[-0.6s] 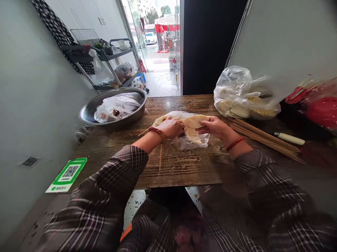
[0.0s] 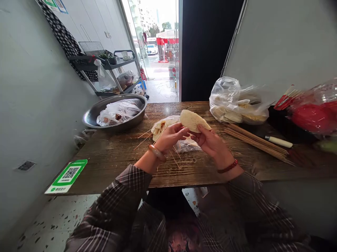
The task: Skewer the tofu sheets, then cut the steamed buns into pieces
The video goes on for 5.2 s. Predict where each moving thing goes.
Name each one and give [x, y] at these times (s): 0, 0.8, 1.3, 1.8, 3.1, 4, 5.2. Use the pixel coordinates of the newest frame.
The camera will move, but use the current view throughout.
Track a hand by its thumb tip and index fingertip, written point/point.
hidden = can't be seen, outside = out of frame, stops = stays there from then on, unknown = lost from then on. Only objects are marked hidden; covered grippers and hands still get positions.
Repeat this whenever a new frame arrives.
oval tofu sheet: [194, 121] [180, 120] [175, 124] [169, 120] [166, 116] [171, 119] [171, 121]
bamboo skewer: hidden hidden [224, 135] [187, 120] [182, 130] stops
left hand: [190, 130]/[192, 128] [178, 120]/[177, 117] [176, 124]/[176, 120] [170, 121]/[169, 119] [168, 119]/[164, 114] [173, 121]/[170, 119] [173, 121]/[172, 120]
right hand: [196, 126]/[193, 124] [238, 136]/[236, 134] [225, 136]/[224, 136] [192, 127]/[185, 121] [184, 133]/[179, 132] [185, 132]/[180, 131] [183, 134]/[182, 133]

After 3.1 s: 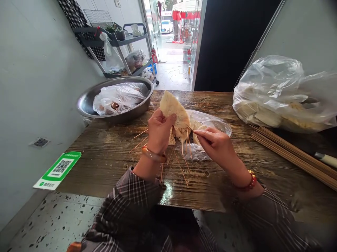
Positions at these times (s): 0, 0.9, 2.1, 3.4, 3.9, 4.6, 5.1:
oval tofu sheet: [175, 110] [182, 116] [182, 119] [183, 119] [182, 122] stops
left hand: [177, 115]/[173, 107] [185, 119]/[181, 114] [185, 120]/[183, 116] [178, 115]/[178, 115] [176, 116]/[177, 116] [179, 118]/[181, 119] [178, 118]/[178, 117]

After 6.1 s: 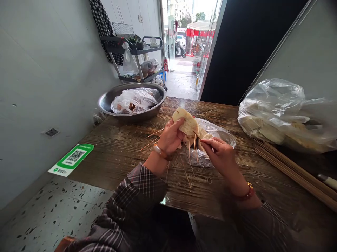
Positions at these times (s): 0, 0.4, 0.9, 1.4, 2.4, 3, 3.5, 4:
oval tofu sheet: [186, 122] [186, 122] [203, 115] [212, 129] [186, 137] [179, 128] stops
bamboo skewer: [197, 136] [196, 137] [212, 129] [222, 145] [196, 153] hidden hidden hidden
clear plastic bag of tofu sheets: [205, 141] [205, 141] [205, 141] [205, 141] [199, 137] [196, 137] [196, 137] [194, 140]
left hand: [187, 118]/[188, 116] [195, 126]/[191, 116] [179, 112]/[174, 104] [178, 113]/[180, 107] [181, 110]/[180, 115] [166, 130]/[166, 130] [164, 128]/[165, 124] [170, 123]/[168, 125]
right hand: [203, 144]/[199, 142] [202, 146]/[197, 142] [216, 139]/[212, 136] [226, 155]/[221, 151] [200, 157]/[195, 156] [184, 138]/[186, 135] [173, 142]/[171, 141] [186, 117]/[190, 108]

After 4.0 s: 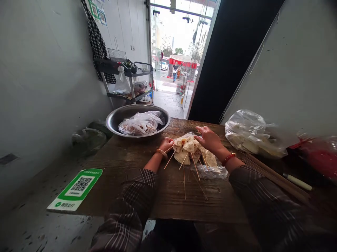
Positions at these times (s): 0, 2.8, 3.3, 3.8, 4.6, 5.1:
clear plastic bag of tofu sheets: [200, 155] [202, 157] [204, 153] [203, 155] [216, 153] [215, 156]
right hand: [195, 136]/[196, 128] [194, 170]/[194, 172] [198, 168]/[196, 167] [192, 168]/[193, 169] [224, 149]/[219, 138] [225, 152]/[219, 152]

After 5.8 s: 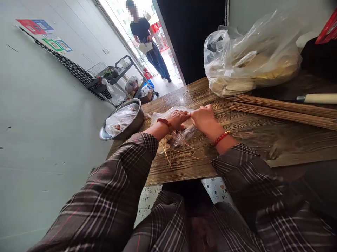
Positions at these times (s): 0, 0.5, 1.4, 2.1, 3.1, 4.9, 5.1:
triangular tofu sheet: hidden hidden hidden [152, 124] [158, 114] [160, 122] [151, 117]
clear plastic bag of tofu sheets: [175, 126] [172, 125] [173, 125] [167, 135] stops
left hand: [182, 127]/[188, 119] [188, 119]/[187, 118] unknown
right hand: [193, 117]/[194, 120] [192, 115]/[193, 118] [195, 113]/[191, 113] [193, 111]/[192, 107] [187, 132]/[185, 133] unknown

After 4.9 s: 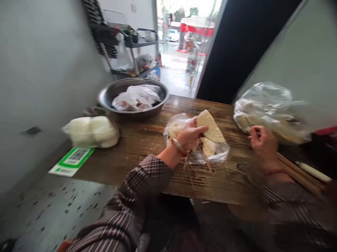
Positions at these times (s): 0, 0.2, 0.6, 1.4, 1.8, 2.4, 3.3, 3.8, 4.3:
triangular tofu sheet: [210, 127] [207, 118] [194, 110] [191, 110] [193, 110] [198, 112] [198, 116] [200, 118] [203, 120]
bamboo skewer: hidden [253, 125] [224, 141] [210, 138] [209, 137] [211, 136] stops
left hand: [214, 128]/[210, 118] [208, 120]/[204, 112] [195, 112]/[189, 105] [191, 113]/[188, 104] [193, 113]/[191, 102] [201, 118]/[198, 105] [199, 115]/[196, 111] [202, 118]/[198, 114] [202, 117]/[199, 116]

